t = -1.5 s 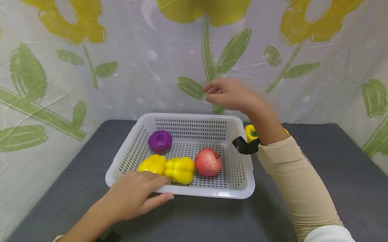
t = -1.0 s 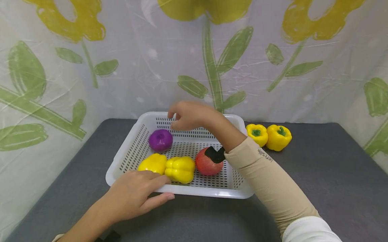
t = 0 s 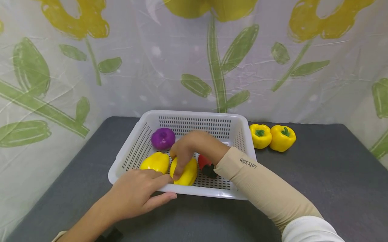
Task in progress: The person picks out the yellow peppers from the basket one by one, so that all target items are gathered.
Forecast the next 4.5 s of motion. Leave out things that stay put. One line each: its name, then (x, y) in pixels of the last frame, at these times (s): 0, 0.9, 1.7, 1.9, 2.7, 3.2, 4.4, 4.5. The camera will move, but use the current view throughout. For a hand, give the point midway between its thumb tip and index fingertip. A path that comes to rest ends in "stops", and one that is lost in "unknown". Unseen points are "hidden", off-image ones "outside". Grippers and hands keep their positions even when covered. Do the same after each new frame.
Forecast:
yellow bell pepper: (184, 171) (184, 170) (178, 162) (181, 155) (178, 158) (177, 159) (187, 145) (195, 144)
right hand: (170, 169) (179, 155) (172, 145) (173, 146) (174, 148) (174, 150) (192, 140) (202, 140)

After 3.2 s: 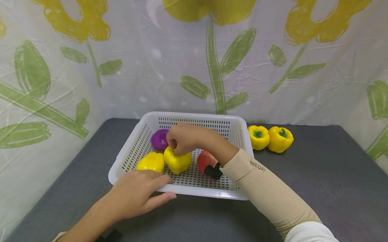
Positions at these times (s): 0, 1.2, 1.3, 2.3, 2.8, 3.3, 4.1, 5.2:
yellow bell pepper: (178, 159) (188, 145) (196, 143) (249, 134) (267, 129) (289, 119) (306, 119) (308, 130)
right hand: (174, 150) (193, 140) (202, 140) (257, 136) (278, 129) (298, 118) (314, 116) (310, 123)

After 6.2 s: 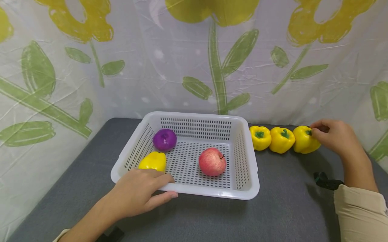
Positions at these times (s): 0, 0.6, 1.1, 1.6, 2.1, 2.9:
right hand: (307, 129) (310, 128) (307, 124) (292, 120) (270, 100) (196, 98)

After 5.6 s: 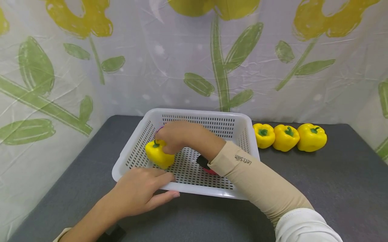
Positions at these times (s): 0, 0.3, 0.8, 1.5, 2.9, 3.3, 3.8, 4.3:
yellow bell pepper: (160, 154) (161, 159) (160, 161) (158, 159) (207, 149) (259, 145) (278, 147) (281, 157)
right hand: (159, 148) (160, 154) (157, 155) (154, 148) (209, 142) (258, 139) (278, 142) (277, 144)

